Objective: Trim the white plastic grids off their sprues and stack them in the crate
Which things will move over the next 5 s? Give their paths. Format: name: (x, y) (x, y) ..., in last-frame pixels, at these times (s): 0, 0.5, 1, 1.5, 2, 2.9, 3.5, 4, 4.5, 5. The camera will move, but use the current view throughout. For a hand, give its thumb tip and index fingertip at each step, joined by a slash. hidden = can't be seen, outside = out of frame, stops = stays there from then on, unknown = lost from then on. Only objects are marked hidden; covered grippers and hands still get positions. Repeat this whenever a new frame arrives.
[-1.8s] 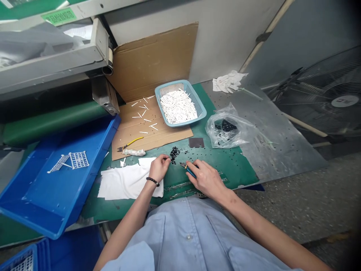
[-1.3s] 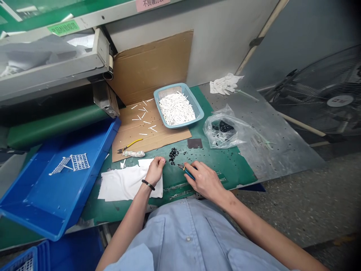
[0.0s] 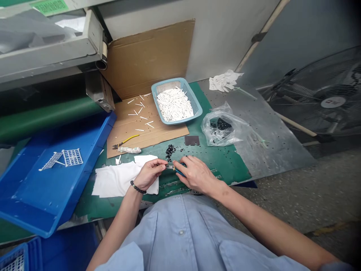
blue-handled cutters: (178, 170) (179, 171) (184, 168) (179, 168) (178, 167) (186, 167) (180, 169) (178, 171) (178, 172) (186, 167)
left hand: (166, 167)/(167, 164) (164, 165)/(165, 163) (167, 157)/(169, 158) (169, 159)/(168, 161) (172, 162)/(170, 165) (169, 161)/(170, 161) (167, 163)/(165, 162) (168, 167)/(168, 165) (171, 170)/(171, 167) (169, 158)/(169, 163)
right hand: (178, 172)/(174, 163) (180, 173)/(178, 166) (184, 170)/(182, 162) (179, 169)/(177, 159) (181, 170)/(178, 165) (188, 170)/(187, 163) (180, 171)/(178, 162) (179, 174)/(177, 166) (181, 176)/(179, 171) (186, 169)/(184, 162)

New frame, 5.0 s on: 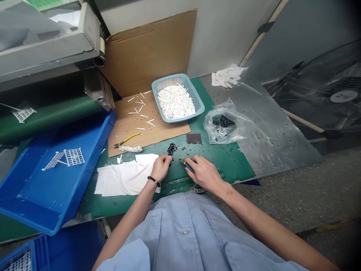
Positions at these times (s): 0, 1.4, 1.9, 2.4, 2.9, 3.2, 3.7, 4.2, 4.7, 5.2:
blue-handled cutters: (188, 166) (192, 166) (187, 167) (184, 168) (199, 163) (200, 164) (194, 165) (187, 167) (187, 167) (183, 169)
left hand: (171, 156)/(170, 162) (172, 158)/(173, 158) (177, 160)/(174, 162) (180, 164)/(177, 166) (179, 147)/(180, 149) (183, 149)/(185, 149) (177, 155)/(176, 155) (175, 162)/(175, 159) (175, 162)/(175, 160) (177, 167)/(177, 165)
right hand: (188, 167)/(186, 160) (195, 169)/(194, 164) (188, 169)/(185, 160) (188, 171)/(185, 165) (199, 165)/(199, 159) (201, 166)/(201, 160) (194, 168)/(192, 158) (187, 169)/(184, 161) (187, 170)/(183, 161) (188, 173)/(185, 167)

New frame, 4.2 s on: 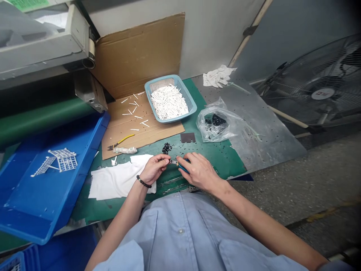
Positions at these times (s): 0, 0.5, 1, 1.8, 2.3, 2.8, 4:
left hand: (169, 161)/(170, 158) (169, 161)/(170, 159) (171, 166)/(171, 164) (164, 154)/(163, 156) (164, 158)/(161, 157) (168, 162)/(167, 160) (164, 151)/(163, 156)
right hand: (181, 168)/(178, 159) (181, 169)/(178, 160) (183, 171)/(179, 166) (188, 167)/(187, 160) (183, 167)/(181, 160) (180, 168)/(177, 160) (184, 165)/(181, 159)

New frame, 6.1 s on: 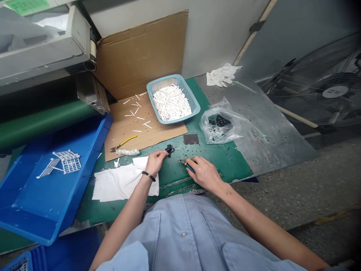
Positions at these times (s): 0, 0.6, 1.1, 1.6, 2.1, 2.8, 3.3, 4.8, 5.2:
blue-handled cutters: (188, 166) (188, 168) (188, 169) (188, 169) (187, 169) (183, 171) (182, 171) stops
left hand: (167, 151)/(167, 156) (168, 156)/(168, 157) (168, 160)/(169, 159) (170, 160)/(168, 160) (171, 160)/(169, 164) (176, 165)/(170, 169) stops
right hand: (189, 168)/(187, 161) (189, 170)/(186, 163) (189, 171)/(186, 164) (189, 170)/(186, 164) (188, 171)/(186, 163) (186, 173)/(182, 164) (185, 173)/(182, 168) (184, 171)/(180, 162) (184, 172)/(181, 166)

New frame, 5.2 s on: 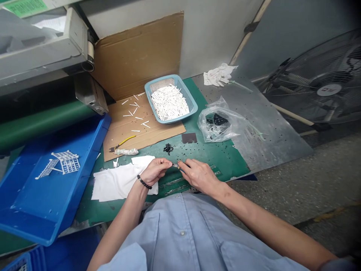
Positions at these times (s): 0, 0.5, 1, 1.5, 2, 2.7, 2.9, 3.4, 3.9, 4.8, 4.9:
blue-handled cutters: (179, 167) (187, 162) (186, 164) (180, 164) (179, 166) (184, 166) (186, 164) (189, 164) (188, 164) stops
small black plastic parts: (173, 165) (171, 163) (170, 162) (169, 161) (170, 163) (161, 163) (155, 158) hidden hidden (158, 153) (156, 155)
left hand: (173, 164)/(168, 167) (165, 149)/(165, 156) (170, 153)/(170, 157) (170, 159)/(165, 163) (171, 162)/(167, 167) (163, 162)/(163, 162) (158, 154)/(159, 156) (166, 155)/(164, 158) (158, 148)/(160, 150) (163, 150)/(161, 151) (161, 151)/(159, 152)
right hand: (182, 170)/(179, 164) (189, 165)/(188, 159) (186, 166)/(186, 159) (180, 166)/(178, 158) (180, 169)/(177, 161) (182, 167)/(182, 161) (187, 167)/(188, 162) (190, 166)/(189, 161) (189, 166)/(188, 161) (187, 166)/(186, 161) (185, 167)/(185, 161)

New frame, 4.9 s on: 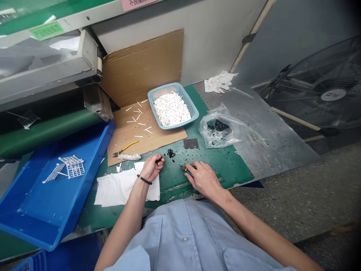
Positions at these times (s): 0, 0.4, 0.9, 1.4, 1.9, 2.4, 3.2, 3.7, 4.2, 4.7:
blue-handled cutters: (187, 170) (180, 170) (178, 171) (177, 174) (177, 176) (180, 175) (190, 168) (188, 171) (183, 170) (179, 170)
small black plastic parts: (158, 160) (161, 162) (167, 168) (168, 172) (171, 175) (173, 173) (163, 168) (157, 164) (166, 163) (171, 166)
left hand: (162, 156)/(160, 158) (164, 165)/(161, 163) (170, 172)/(168, 168) (171, 175)/(169, 171) (171, 173)/(169, 178) (172, 171)/(170, 174) (167, 155)/(166, 154) (162, 158)/(161, 157) (166, 162)/(168, 159) (170, 166)/(171, 165)
right hand: (187, 173)/(187, 167) (180, 171)/(178, 165) (178, 173)/(176, 166) (179, 175)/(178, 170) (179, 178)/(178, 172) (182, 177)/(181, 173) (191, 171)/(190, 166) (188, 173)/(188, 168) (183, 172)/(181, 164) (180, 172)/(178, 165)

